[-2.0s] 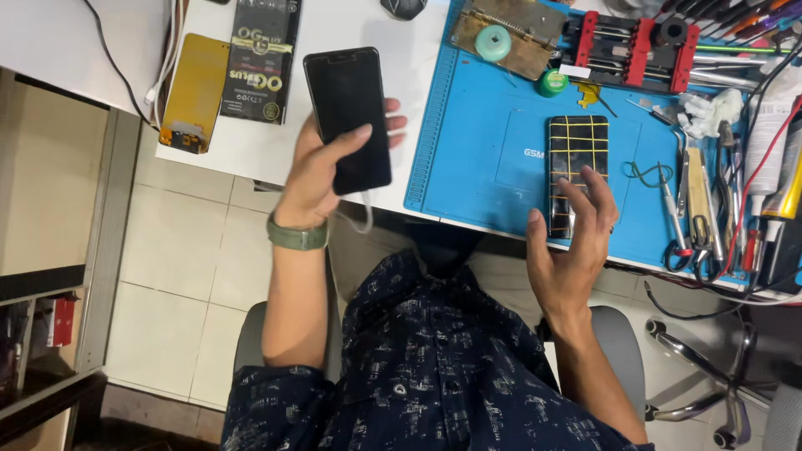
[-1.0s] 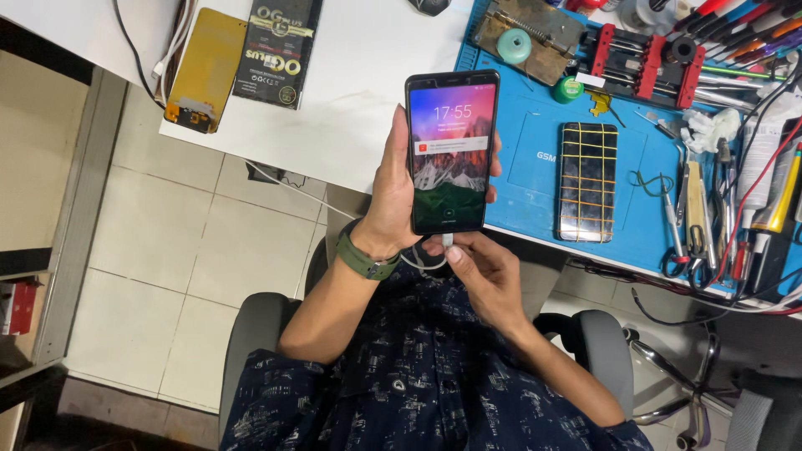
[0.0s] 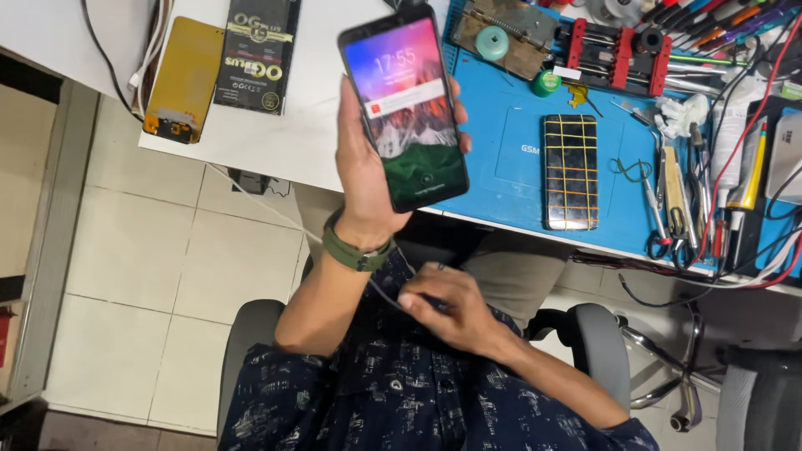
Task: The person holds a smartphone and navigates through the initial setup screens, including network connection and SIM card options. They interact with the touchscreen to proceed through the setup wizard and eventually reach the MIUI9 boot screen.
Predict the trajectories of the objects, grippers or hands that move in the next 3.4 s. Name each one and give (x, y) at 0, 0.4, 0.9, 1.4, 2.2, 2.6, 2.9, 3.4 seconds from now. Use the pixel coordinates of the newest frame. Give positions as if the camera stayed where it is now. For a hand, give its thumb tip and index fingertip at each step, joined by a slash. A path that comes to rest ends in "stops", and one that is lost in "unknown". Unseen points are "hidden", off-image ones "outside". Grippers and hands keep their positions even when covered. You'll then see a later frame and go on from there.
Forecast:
black smartphone: (403, 108) (410, 132) (376, 125) (256, 111) (286, 104) (286, 104) (298, 99) (314, 99)
white charging cable: (316, 238) (328, 194) stops
black computer mouse: (406, 3) (406, 3) (406, 3) outside outside outside outside outside
left hand: (348, 92)/(438, 76) (362, 109)/(446, 99) (327, 106)/(402, 87) (201, 116)/(269, 79) (237, 106)/(298, 78) (237, 107)/(297, 79) (253, 100)/(310, 74) (273, 96)/(326, 78)
right hand: (404, 307)/(405, 308) (454, 278)/(451, 248) (447, 71)/(447, 42) outside outside outside outside outside

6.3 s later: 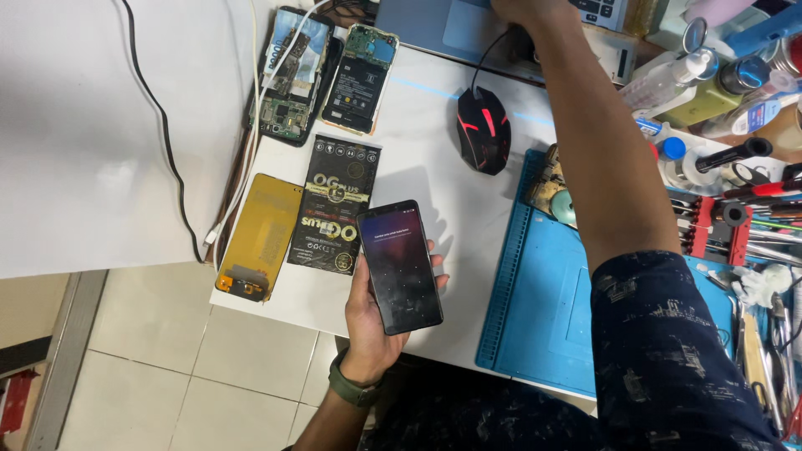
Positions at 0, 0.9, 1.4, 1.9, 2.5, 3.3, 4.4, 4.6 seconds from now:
black smartphone: (400, 267) (398, 262) (451, 315) (493, 354) (525, 377) (527, 373) (525, 355) (523, 352)
left hand: (361, 264)/(414, 242) (362, 258)/(405, 234) (404, 319)/(479, 293) (442, 368)/(519, 318) (474, 382)/(550, 350) (474, 380)/(551, 338) (480, 380)/(540, 317) (478, 377)/(538, 313)

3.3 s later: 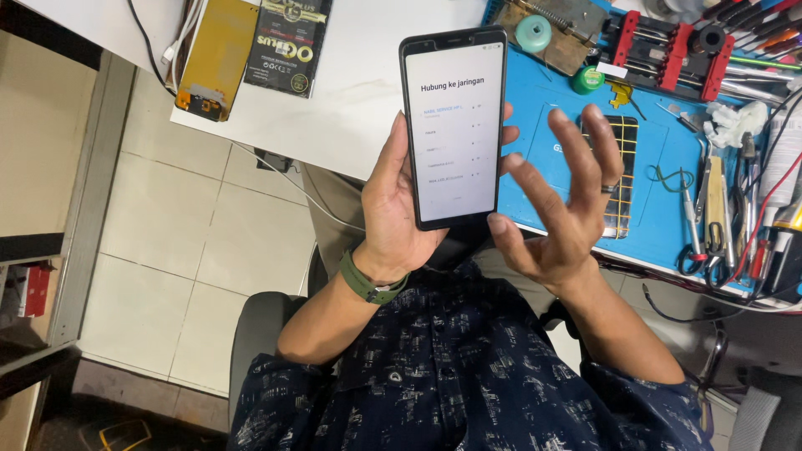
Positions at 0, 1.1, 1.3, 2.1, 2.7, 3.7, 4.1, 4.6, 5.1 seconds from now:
black smartphone: (454, 128) (454, 114) (453, 113) outside (485, 25) (380, 107) (355, 93) (384, 98) (379, 104)
left hand: (398, 125)/(482, 97) (403, 123)/(477, 88) (401, 121)/(475, 87) outside (426, 19)/outside (328, 114)/(402, 80) (306, 110)/(377, 83) (330, 110)/(403, 75) (300, 115)/(392, 82)
right hand: (500, 224)/(510, 166) (482, 243)/(492, 196) (483, 239)/(489, 193) (275, 337)/(270, 341) (487, 194)/(488, 164) (462, 21)/outside (376, 161)/(409, 57) (423, 165)/(452, 79) (445, 222)/(453, 186)

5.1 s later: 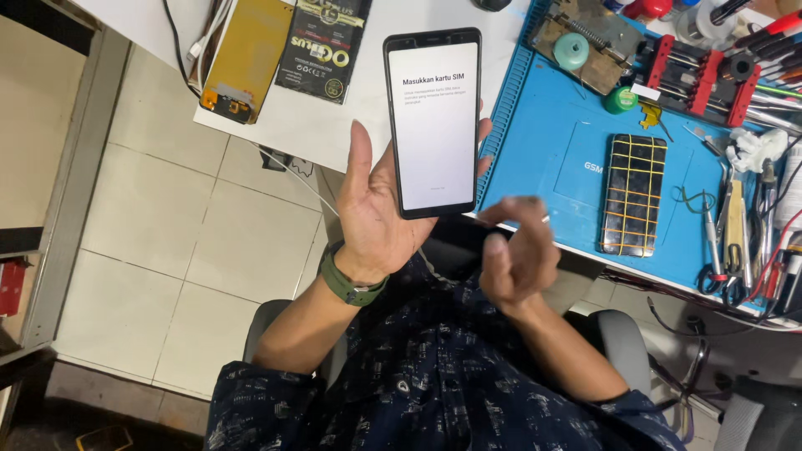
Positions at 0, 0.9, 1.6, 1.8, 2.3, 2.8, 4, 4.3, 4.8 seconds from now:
black smartphone: (434, 123) (440, 120) (414, 108) (419, 110) (399, 108) (424, 102) (465, 107) (464, 102) (502, 94)
left hand: (354, 131)/(445, 100) (359, 135)/(454, 107) (325, 132)/(431, 93) (331, 133)/(430, 92) (311, 135)/(405, 81) (312, 140)/(409, 79) (354, 165)/(446, 70) (352, 155)/(442, 67) (380, 128)/(477, 63)
right hand: (494, 244)/(504, 209) (454, 223)/(474, 158) (402, 259)/(426, 228) (410, 261)/(418, 235) (407, 261)/(437, 226) (455, 253)/(497, 224) (495, 259)/(500, 246) (498, 258)/(507, 233) (514, 271)/(562, 266)

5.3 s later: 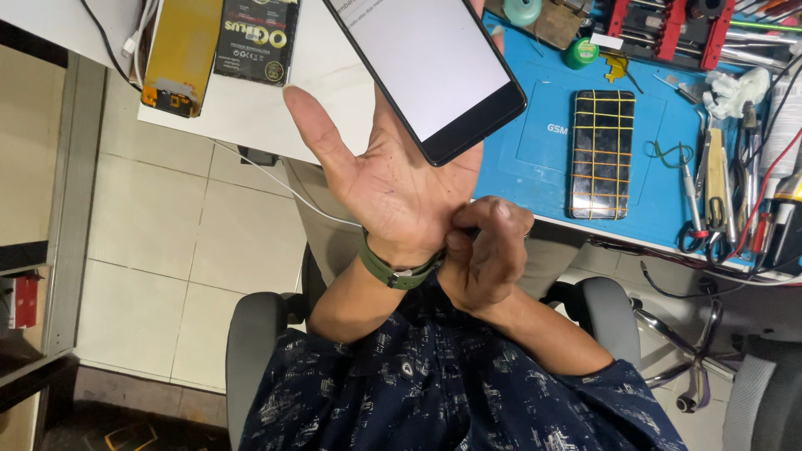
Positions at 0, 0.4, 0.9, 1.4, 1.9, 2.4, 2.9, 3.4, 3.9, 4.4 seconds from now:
black smartphone: (424, 58) (446, 64) (476, 63) (449, 71) (465, 72) (478, 71) (464, 86) (462, 98) (432, 92) (462, 86)
left hand: (287, 105)/(394, 20) (300, 94)/(429, 19) (322, 76)/(466, 22) (319, 113)/(445, 35) (320, 127)/(456, 41) (321, 150)/(465, 50) (320, 133)/(478, 60) (324, 143)/(453, 98) (306, 131)/(448, 61) (317, 130)/(469, 66)
right hand: (464, 238)/(505, 222) (463, 241)/(515, 237) (461, 236)/(504, 227) (454, 229)/(482, 210) (451, 248)/(497, 225) (418, 239)/(477, 192) (493, 244)/(506, 237) (438, 258)/(444, 183) (612, 204)/(602, 179) (422, 273)/(469, 241)

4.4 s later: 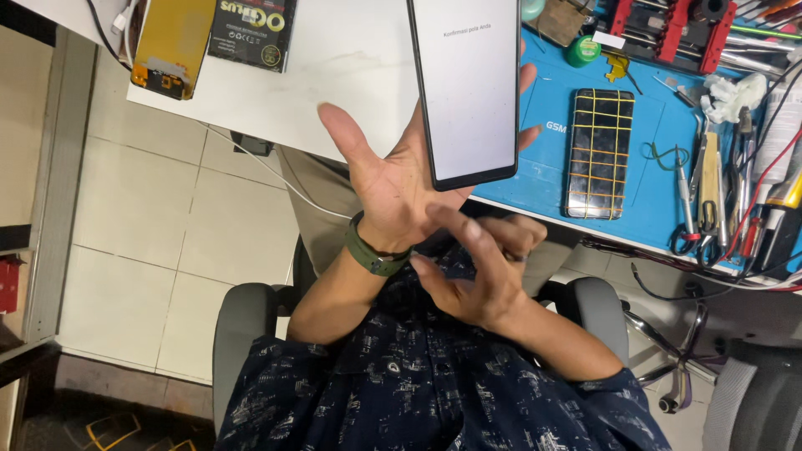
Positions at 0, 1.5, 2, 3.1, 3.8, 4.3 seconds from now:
left hand: (317, 117)/(474, 57) (328, 125)/(475, 62) (344, 122)/(486, 68) (324, 121)/(469, 62) (329, 134)/(463, 69) (303, 110)/(451, 36)
right hand: (419, 266)/(468, 235) (464, 228)/(484, 183) (462, 209)/(491, 137) (405, 238)/(432, 213) (411, 228)/(425, 204) (421, 309)/(418, 266)

